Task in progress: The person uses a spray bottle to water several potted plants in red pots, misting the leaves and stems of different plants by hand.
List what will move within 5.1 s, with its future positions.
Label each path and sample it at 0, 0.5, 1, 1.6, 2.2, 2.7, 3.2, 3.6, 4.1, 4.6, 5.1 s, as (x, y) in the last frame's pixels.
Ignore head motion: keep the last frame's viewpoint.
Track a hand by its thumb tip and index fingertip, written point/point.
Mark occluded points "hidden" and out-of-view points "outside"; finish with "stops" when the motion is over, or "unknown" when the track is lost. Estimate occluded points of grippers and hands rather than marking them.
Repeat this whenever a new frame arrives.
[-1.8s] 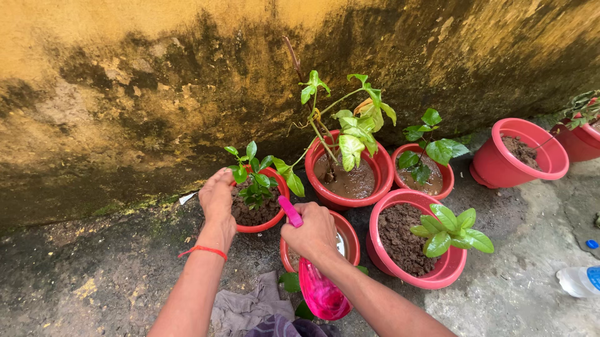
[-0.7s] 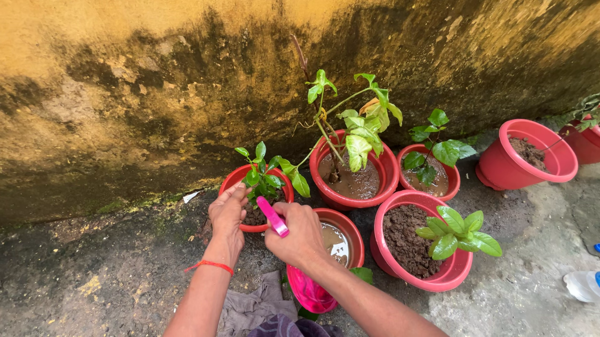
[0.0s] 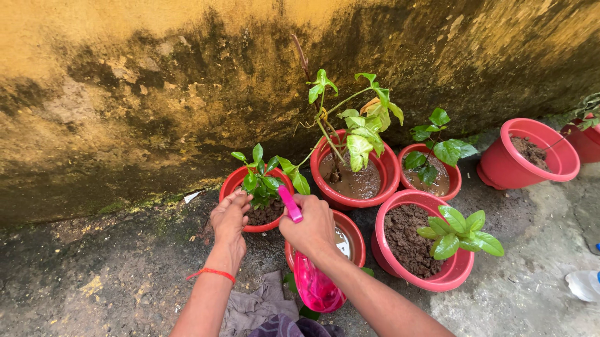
pink spray bottle: (312, 264) (313, 263) (306, 261) (331, 260) (424, 309) (439, 301) (446, 308) (454, 312) (460, 319) (461, 334) (467, 328)
left hand: (244, 194)/(245, 191) (246, 201)/(247, 197) (248, 202)/(248, 197) (269, 196)/(273, 195) (403, 205)/(402, 211) (426, 200)/(416, 208) (427, 205)/(425, 212) (424, 199)/(424, 206) (421, 194)/(423, 206) (454, 197)/(409, 220) (444, 197)/(417, 220)
right hand: (289, 213)/(287, 209) (292, 213)/(288, 211) (282, 215)/(283, 216) (312, 213)/(313, 211) (413, 255)/(412, 253) (454, 242)/(450, 235) (456, 250)/(447, 250) (454, 254)/(448, 255) (465, 259)/(460, 259) (452, 275)/(452, 275) (465, 267)/(459, 273)

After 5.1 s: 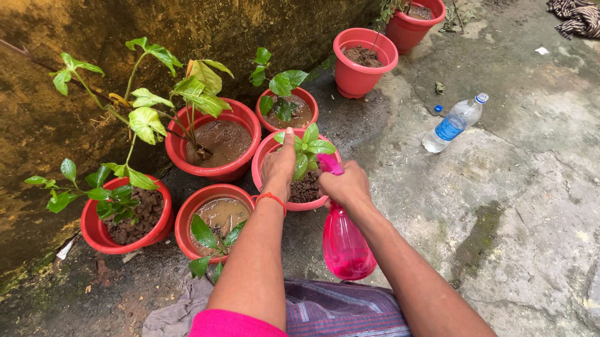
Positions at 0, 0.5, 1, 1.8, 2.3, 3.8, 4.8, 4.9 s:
pink spray bottle: (344, 227) (347, 225) (343, 219) (344, 226) (340, 233) (334, 230) (327, 231) (326, 231)
left hand: (289, 128)/(287, 159) (296, 138)/(296, 154) (294, 143)/(293, 148) (286, 141)/(287, 151) (280, 137)/(286, 146) (281, 134)/(285, 142) (265, 133)/(285, 149) (266, 134)/(285, 148)
right hand: (325, 180)/(324, 187) (334, 177)/(335, 177) (329, 169)/(329, 175) (334, 179)/(333, 181) (323, 186)/(322, 194) (315, 183)/(315, 184) (306, 183)/(310, 184) (306, 182)/(309, 183)

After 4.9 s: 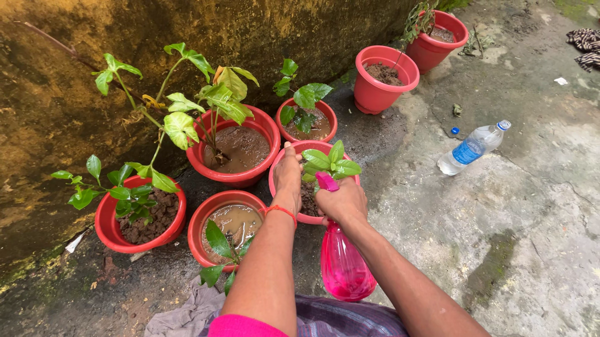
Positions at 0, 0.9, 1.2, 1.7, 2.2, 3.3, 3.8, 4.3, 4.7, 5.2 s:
pink spray bottle: (342, 246) (342, 241) (345, 236) (351, 236) (353, 240) (367, 243) stops
left hand: (286, 144)/(303, 159) (291, 136)/(303, 151) (308, 143)/(287, 138) (321, 120)/(324, 143) (315, 122)/(319, 139) (338, 172)/(339, 150) (331, 165)/(328, 154) (329, 164)/(322, 148) (327, 159)/(312, 139) (323, 143)/(301, 137)
right hand: (325, 196)/(328, 197) (326, 192)/(324, 198) (340, 181)/(338, 189) (345, 183)/(340, 189) (346, 189)/(341, 196) (356, 192)/(353, 197) (352, 196)/(356, 191) (349, 194)/(348, 199) (348, 198)/(353, 196) (350, 197)/(354, 193)

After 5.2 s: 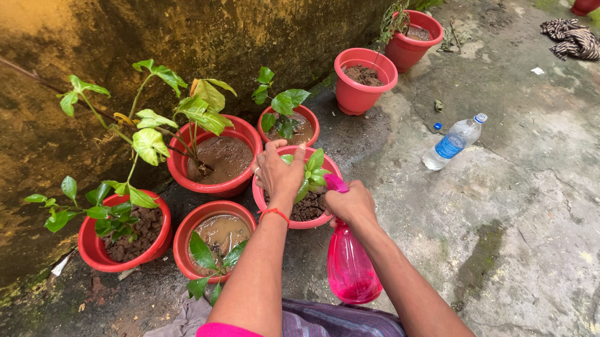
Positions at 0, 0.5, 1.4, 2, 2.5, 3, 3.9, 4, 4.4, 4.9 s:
pink spray bottle: (350, 248) (338, 236) (315, 234) (301, 243) (314, 251) (305, 239) (241, 227) (238, 227) (233, 230) (228, 229)
left hand: (304, 149)/(283, 144) (289, 145)/(285, 155) (276, 145)/(286, 157) (288, 158)/(289, 163) (289, 160)/(291, 160) (283, 159)/(285, 158) (155, 143)/(169, 144) (167, 144)/(183, 147) (151, 139)/(176, 141) (155, 136)/(180, 149)
right hand: (333, 202)/(337, 197) (330, 183)/(326, 190) (304, 180)/(303, 185) (283, 193)/(278, 190) (303, 195)/(299, 200) (291, 189)/(291, 192) (213, 190)/(213, 186) (210, 189)/(209, 185) (201, 194)/(201, 189) (202, 189)/(203, 186)

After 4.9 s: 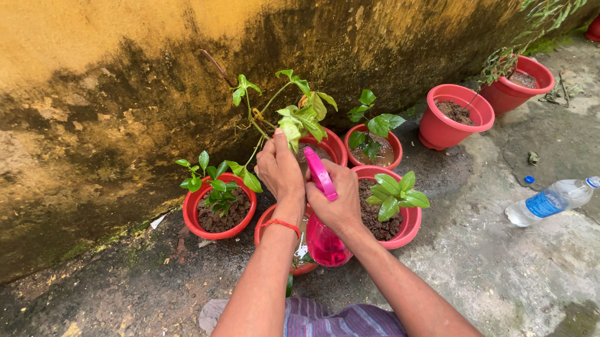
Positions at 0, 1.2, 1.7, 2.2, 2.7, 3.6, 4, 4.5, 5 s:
left hand: (278, 132)/(288, 146) (293, 118)/(273, 110) (275, 116)/(276, 120) (281, 119)/(277, 118) (294, 123)/(286, 119) (303, 85)/(285, 95) (289, 99)/(276, 103) (278, 135)/(277, 141) (278, 135)/(275, 140)
right hand: (312, 183)/(311, 181) (313, 177)/(313, 177) (308, 182)/(307, 184) (306, 177)/(308, 177) (313, 176)/(314, 174) (324, 175)/(325, 176) (322, 170)/(323, 170) (309, 172)/(310, 173) (306, 173)/(303, 175)

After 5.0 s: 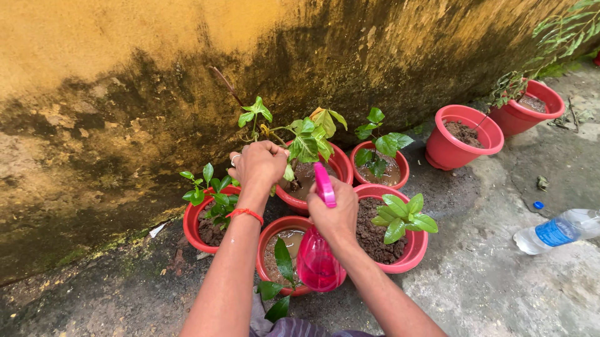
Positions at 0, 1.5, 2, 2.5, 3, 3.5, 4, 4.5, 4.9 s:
pink spray bottle: (322, 242) (330, 245) (324, 241) (317, 243) (317, 241) (316, 247) (315, 256) (330, 264) (334, 267)
left hand: (286, 152)/(283, 157) (239, 113)/(238, 108) (270, 142)/(269, 126) (275, 146)/(267, 137) (272, 152)/(268, 144) (253, 147)/(247, 140) (252, 197)/(248, 171) (262, 173)/(269, 176) (260, 171)/(269, 174)
right hand: (314, 194)/(311, 195) (320, 198)/(320, 199) (312, 195)/(314, 194) (298, 198)/(298, 200) (299, 195)/(299, 197) (297, 205)/(295, 204) (290, 213)/(290, 213) (302, 219)/(299, 221) (306, 218)/(301, 221)

